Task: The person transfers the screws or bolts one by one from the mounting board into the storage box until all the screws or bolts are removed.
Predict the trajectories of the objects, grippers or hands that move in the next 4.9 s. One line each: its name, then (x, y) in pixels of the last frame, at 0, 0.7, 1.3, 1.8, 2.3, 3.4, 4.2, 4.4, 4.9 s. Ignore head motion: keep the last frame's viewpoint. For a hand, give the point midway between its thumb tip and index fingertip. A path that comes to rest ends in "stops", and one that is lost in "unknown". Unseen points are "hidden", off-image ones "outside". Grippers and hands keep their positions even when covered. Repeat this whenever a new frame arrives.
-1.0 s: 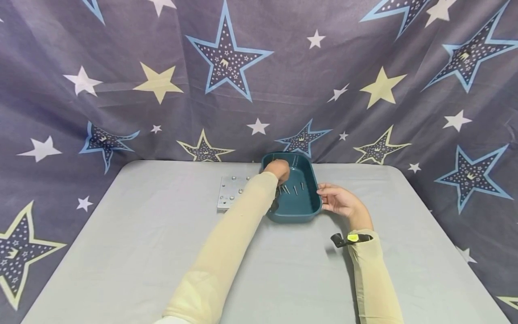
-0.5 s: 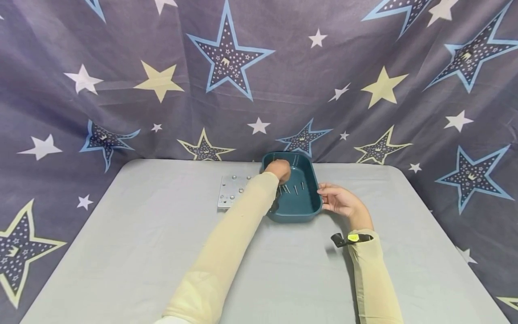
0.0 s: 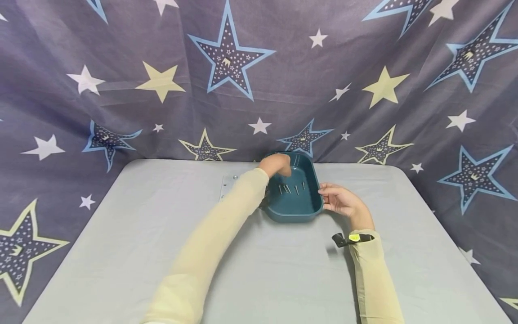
left hand: (279, 174) (258, 162) (226, 181) (219, 195) stops

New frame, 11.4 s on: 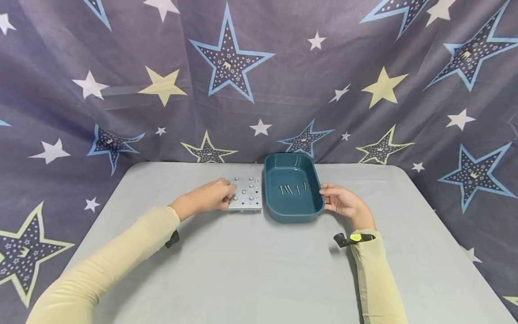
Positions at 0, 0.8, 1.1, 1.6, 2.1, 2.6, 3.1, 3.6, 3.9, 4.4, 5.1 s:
left hand: (220, 199) (220, 198) (221, 198) (221, 198) (220, 198) (220, 197) (219, 198) (217, 198) (217, 198) (220, 195) (226, 185)

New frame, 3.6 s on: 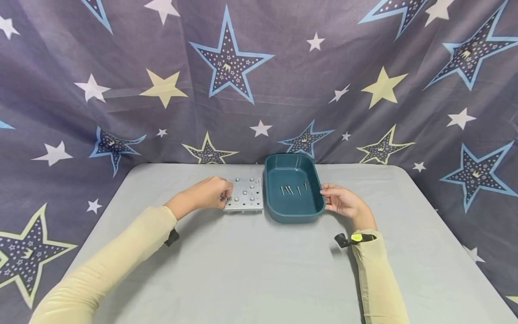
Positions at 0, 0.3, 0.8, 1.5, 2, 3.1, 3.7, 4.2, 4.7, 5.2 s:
silver screw: (227, 197) (226, 197) (228, 198) (234, 192) (259, 182) (284, 176) (282, 182) (279, 186) (280, 189) hidden
left hand: (218, 199) (218, 199) (220, 196) (226, 185) (249, 175) (279, 167) (274, 173) (272, 176) (271, 181) (273, 183)

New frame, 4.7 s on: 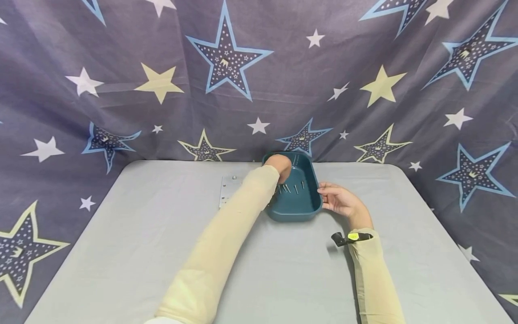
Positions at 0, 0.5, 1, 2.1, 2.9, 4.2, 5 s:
left hand: (269, 179) (270, 181) (271, 182) (270, 171) (251, 170) (242, 188) (242, 188)

